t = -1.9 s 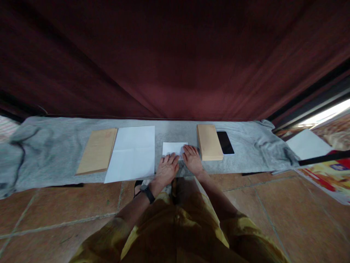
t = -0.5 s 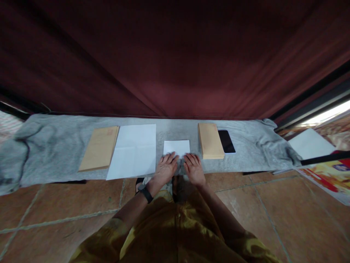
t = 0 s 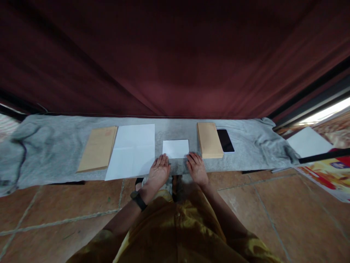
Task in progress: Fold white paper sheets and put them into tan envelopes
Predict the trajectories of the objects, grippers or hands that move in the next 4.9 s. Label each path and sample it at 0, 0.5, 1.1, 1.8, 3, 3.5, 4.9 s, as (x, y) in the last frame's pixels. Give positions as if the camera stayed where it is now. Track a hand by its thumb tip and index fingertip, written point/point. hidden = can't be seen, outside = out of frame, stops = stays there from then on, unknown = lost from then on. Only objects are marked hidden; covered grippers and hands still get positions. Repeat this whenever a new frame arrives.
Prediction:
left hand: (169, 166)/(168, 158) (180, 167)/(181, 158) (187, 166)/(189, 158) (187, 168)/(187, 159) (170, 167)/(169, 158) (165, 156)/(162, 153) (172, 158)/(172, 155)
right hand: (188, 163)/(186, 156) (189, 158)/(188, 152) (190, 154)/(188, 151) (190, 152)/(187, 151) (187, 162)/(185, 156) (187, 162)/(185, 154) (178, 161)/(178, 163)

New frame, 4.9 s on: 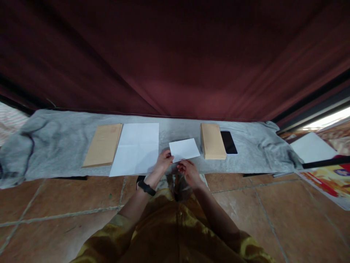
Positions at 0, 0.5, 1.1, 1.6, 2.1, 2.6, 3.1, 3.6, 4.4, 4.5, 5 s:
left hand: (176, 157)/(175, 154) (172, 158)/(174, 154) (172, 168)/(176, 161) (171, 162)/(174, 158) (174, 169)/(179, 162) (176, 168)/(177, 161) (176, 168)/(176, 161) (174, 168)/(174, 161) (174, 169)/(175, 161) (174, 170)/(175, 161) (177, 169)/(175, 159)
right hand: (181, 160)/(181, 162) (183, 166)/(178, 160) (182, 166)/(177, 159) (182, 161)/(180, 156) (182, 163)/(177, 158) (183, 166)/(178, 160) (192, 166)/(188, 159) (195, 166)/(192, 159) (173, 160)/(170, 155) (172, 159)/(169, 154) (171, 153)/(168, 147)

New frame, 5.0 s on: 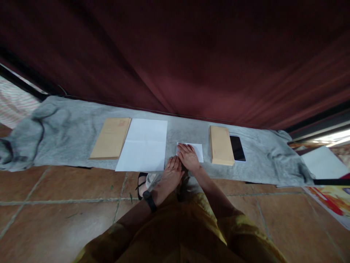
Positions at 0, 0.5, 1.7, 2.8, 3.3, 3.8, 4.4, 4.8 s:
left hand: (183, 171)/(182, 160) (174, 166)/(181, 162) (177, 158)/(182, 155) (179, 159)/(182, 156) (192, 162)/(191, 151) (193, 157)/(189, 145) (191, 169)/(188, 156) (190, 173)/(188, 158)
right hand: (178, 153)/(176, 147) (180, 158)/(177, 152) (183, 167)/(179, 162) (201, 169)/(198, 160) (201, 169)/(199, 160) (201, 168)/(198, 160) (201, 169)/(199, 160) (192, 167)/(190, 158)

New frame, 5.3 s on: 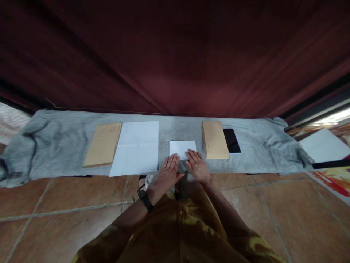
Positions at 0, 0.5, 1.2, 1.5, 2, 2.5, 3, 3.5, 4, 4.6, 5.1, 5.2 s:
left hand: (182, 174)/(179, 159) (182, 173)/(180, 160) (181, 169)/(178, 157) (181, 162)/(178, 151) (182, 155)/(179, 146) (180, 156)/(180, 148) (177, 158)/(181, 150) (177, 160)/(184, 153) (174, 166)/(180, 157) (173, 169)/(175, 160) stops
right hand: (187, 162)/(186, 154) (184, 167)/(182, 158) (187, 163)/(185, 155) (186, 158)/(184, 151) (187, 154)/(185, 146) (184, 154)/(184, 146) (189, 155)/(187, 147) (194, 157)/(189, 148) (194, 157)/(189, 149) (180, 166)/(177, 159) (187, 165)/(184, 158) (190, 166)/(186, 157)

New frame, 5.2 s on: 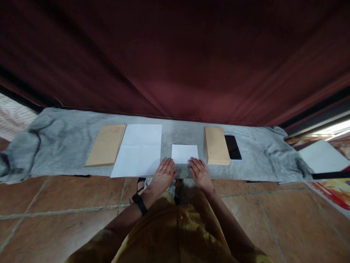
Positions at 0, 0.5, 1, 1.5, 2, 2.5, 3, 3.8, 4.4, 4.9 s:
left hand: (175, 172)/(175, 164) (177, 172)/(176, 162) (181, 164)/(177, 153) (181, 161)/(177, 151) (181, 174)/(178, 162) (184, 177)/(179, 164) (190, 175)/(184, 164) (185, 176)/(186, 165) (175, 162)/(177, 156) (174, 158)/(171, 149)
right hand: (191, 170)/(188, 162) (193, 170)/(190, 161) (193, 170)/(190, 161) (193, 170)/(190, 161) (193, 170)/(191, 161) (193, 170)/(190, 161) (193, 170)/(189, 162) (191, 170)/(188, 161) (193, 165)/(192, 158) (194, 162)/(195, 154)

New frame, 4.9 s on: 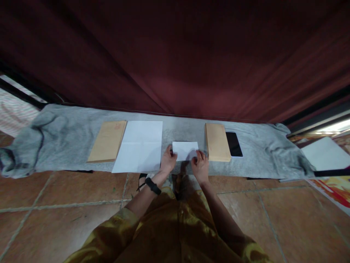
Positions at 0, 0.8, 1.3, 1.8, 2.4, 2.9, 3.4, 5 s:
tan envelope: (108, 140) (108, 140) (108, 140) (108, 140) (109, 142) (108, 140) (108, 138) (152, 148)
left hand: (175, 154)/(172, 145) (177, 154)/(177, 148) (130, 149)/(125, 141) (110, 160)/(91, 155) (108, 161)/(95, 156) unknown
right hand: (195, 159)/(195, 151) (199, 153)/(202, 147) stops

